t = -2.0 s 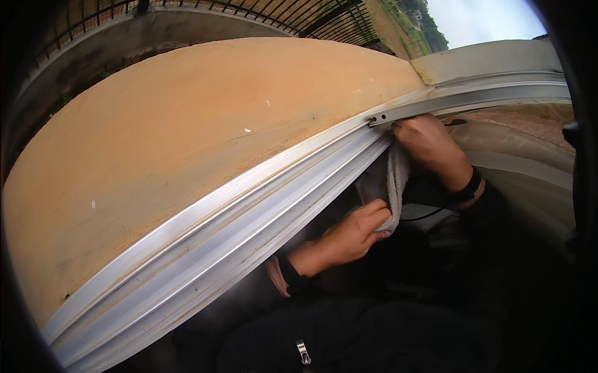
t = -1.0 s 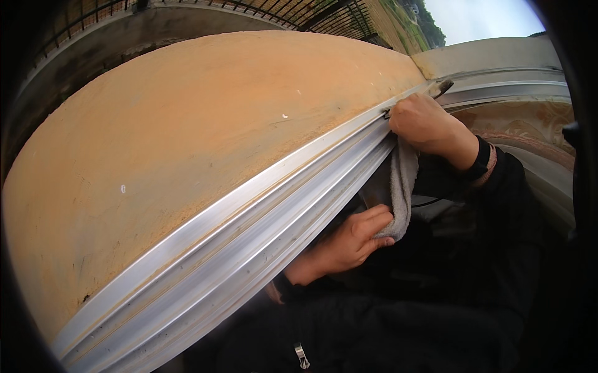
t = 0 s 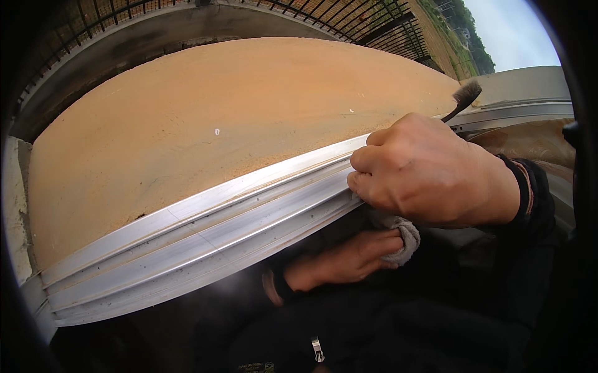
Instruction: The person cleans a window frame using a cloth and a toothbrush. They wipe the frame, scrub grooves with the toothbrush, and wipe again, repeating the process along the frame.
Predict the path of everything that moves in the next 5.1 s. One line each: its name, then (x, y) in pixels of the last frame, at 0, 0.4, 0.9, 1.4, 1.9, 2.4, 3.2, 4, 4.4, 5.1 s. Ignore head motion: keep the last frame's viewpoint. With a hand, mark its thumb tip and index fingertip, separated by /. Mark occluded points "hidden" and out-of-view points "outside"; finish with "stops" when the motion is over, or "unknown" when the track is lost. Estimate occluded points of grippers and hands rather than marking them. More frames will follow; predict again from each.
gray cloth with yellow and blue patches: (400, 233) (344, 227) (396, 200) (419, 188) (414, 199) (415, 212) (403, 215) (436, 173) (438, 175) (417, 195)
black toothbrush: (461, 103) (442, 125) hidden hidden hidden hidden hidden hidden hidden hidden
left hand: (391, 268)/(394, 253) (359, 266)/(362, 250) (377, 275)/(376, 253) (404, 262)/(403, 247) (403, 241)/(389, 229) (398, 215)/(398, 205) (384, 220)/(382, 194) (412, 207)/(411, 200) (422, 210)/(420, 204) (408, 227)/(410, 219)
right hand: (391, 190)/(386, 179) (334, 199)/(304, 193) (431, 125)/(433, 120) (437, 128)/(438, 118) (448, 198)/(442, 189) (429, 211)/(428, 193) (432, 204)/(428, 192) (468, 136)/(467, 134) (463, 134)/(462, 129) (452, 154)/(456, 148)

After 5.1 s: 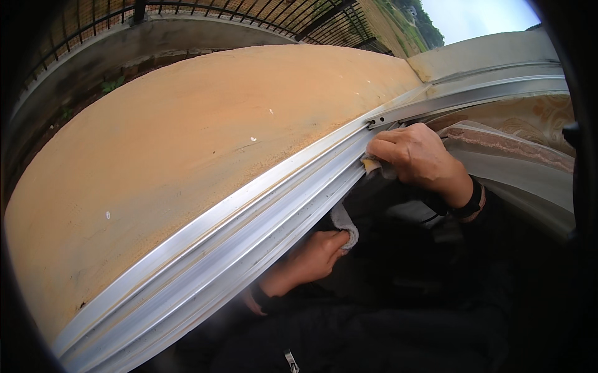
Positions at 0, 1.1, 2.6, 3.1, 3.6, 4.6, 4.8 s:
gray cloth with yellow and blue patches: (344, 218) (345, 203) (309, 274) (308, 256) (308, 247) (369, 199) (372, 194)
left hand: (342, 252)/(343, 243) (320, 272)/(313, 265) (285, 283)/(263, 277) (273, 272)/(269, 275) (292, 263)/(285, 256) (325, 254)/(331, 233) (329, 243)/(339, 227)
right hand: (384, 160)/(388, 153) (367, 167)/(368, 167) (365, 274)/(348, 269) (343, 252)/(322, 234) (340, 247)/(315, 240) (387, 147)/(391, 140) (390, 141)/(392, 139)

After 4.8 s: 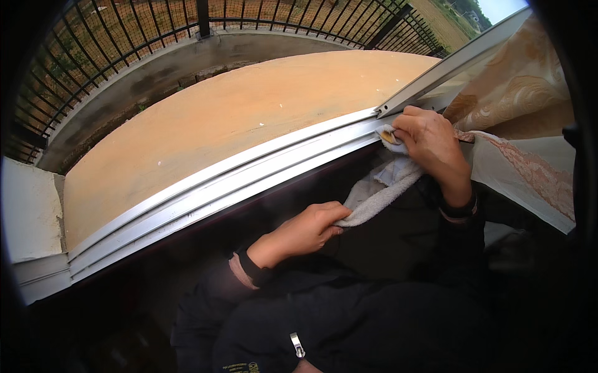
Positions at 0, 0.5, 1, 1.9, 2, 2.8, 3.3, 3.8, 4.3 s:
gray cloth with yellow and blue patches: (383, 185) (349, 195) (342, 191) (278, 216) (272, 217) (166, 253) (190, 249) (149, 262) (114, 258)
black toothbrush: hidden hidden hidden (333, 121) (324, 123) (157, 176) (175, 164) (119, 200) (86, 210)
left hand: (339, 231)/(350, 217) (311, 236)/(321, 221) (308, 241)/(317, 227) (265, 255)/(270, 241) (261, 256)/(265, 242) (212, 276)/(211, 262) (212, 283)/(209, 269) (194, 283)/(193, 269) (176, 292)/(171, 279)
right hand: (401, 130)/(403, 129) (361, 147)/(360, 148) (355, 138)/(349, 136) (290, 190)/(265, 184) (281, 196)/(254, 189) (147, 245)/(125, 243) (172, 234)/(149, 232) (119, 262)/(108, 256) (79, 232)/(63, 236)

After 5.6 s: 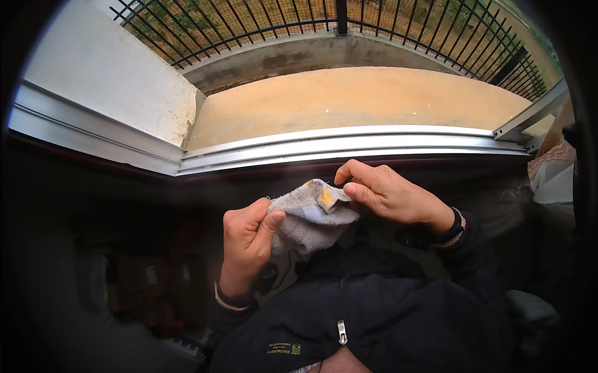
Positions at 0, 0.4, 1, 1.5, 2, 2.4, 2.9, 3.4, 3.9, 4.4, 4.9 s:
gray cloth with yellow and blue patches: (311, 216) (311, 228) (296, 239) (294, 225) (332, 203) (360, 173) (431, 188) (531, 169) (509, 186) (484, 196) (505, 197)
left hand: (284, 209)/(268, 225) (301, 225)/(283, 241) (279, 228)/(259, 252) (272, 222)/(251, 246) (336, 248)/(317, 191) (353, 201)/(367, 184) (417, 244)/(427, 216) (339, 166)/(346, 151) (290, 154)/(288, 145) (296, 157)/(295, 149) (294, 156)/(291, 149)
right hand: (348, 190)/(344, 187) (341, 212)/(328, 195) (314, 231)/(300, 228) (327, 245)/(311, 245) (345, 216)/(328, 202) (365, 205)/(357, 185) (436, 192)/(436, 166) (538, 174)/(536, 165) (531, 157)/(529, 158) (510, 169)/(506, 160) (527, 162)/(527, 162)

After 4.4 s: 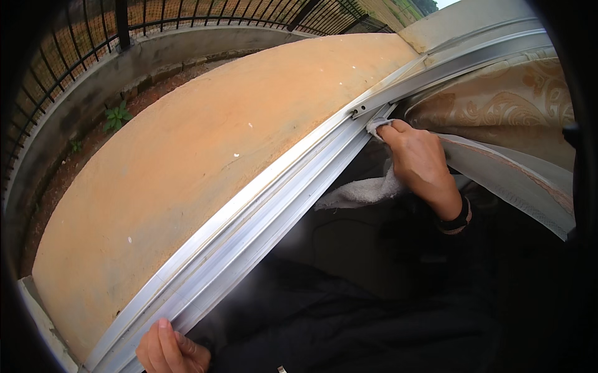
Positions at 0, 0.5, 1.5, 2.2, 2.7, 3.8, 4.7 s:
gray cloth with yellow and blue patches: (374, 185) (391, 164) (386, 137) (345, 154) (279, 240) (288, 218) (193, 297)
black toothbrush: hidden hidden hidden (379, 63) (353, 128) hidden (293, 242)
left hand: (170, 329)/(160, 322) (167, 329)/(156, 324) (164, 333)/(152, 323) (154, 331)/(151, 315) (163, 327)/(156, 312) (211, 304)/(210, 297) outside
right hand: (395, 143)/(385, 133) (407, 120)/(405, 118) (395, 111)/(396, 110) (353, 130)/(350, 131) (284, 212)/(276, 207) (325, 232)/(311, 224) (234, 305)/(222, 298)

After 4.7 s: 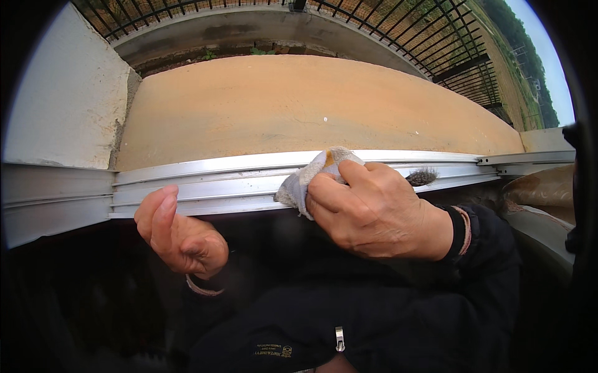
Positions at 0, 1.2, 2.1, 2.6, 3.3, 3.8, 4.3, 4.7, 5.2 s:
gray cloth with yellow and blue patches: (310, 179) (236, 193) (306, 177) (339, 173) (363, 202) (351, 216) (360, 245) (406, 204) (413, 216)
black toothbrush: (419, 178) (351, 146) hidden hidden hidden hidden hidden hidden hidden
left hand: (183, 247)/(162, 199) (146, 278)/(129, 248) (175, 234)/(164, 218) (196, 223)/(192, 214) (316, 204)/(316, 173) (324, 183)/(326, 191) (353, 187)/(347, 187) (380, 232)/(393, 210) (302, 234)/(314, 218)
right hand: (335, 207)/(333, 195) (261, 205)/(257, 193) (324, 120)/(308, 95) (348, 145)/(350, 142) (395, 198)/(375, 141) (376, 230)/(365, 215) (397, 278)/(394, 253) (431, 214)/(412, 183) (421, 205)/(417, 187)

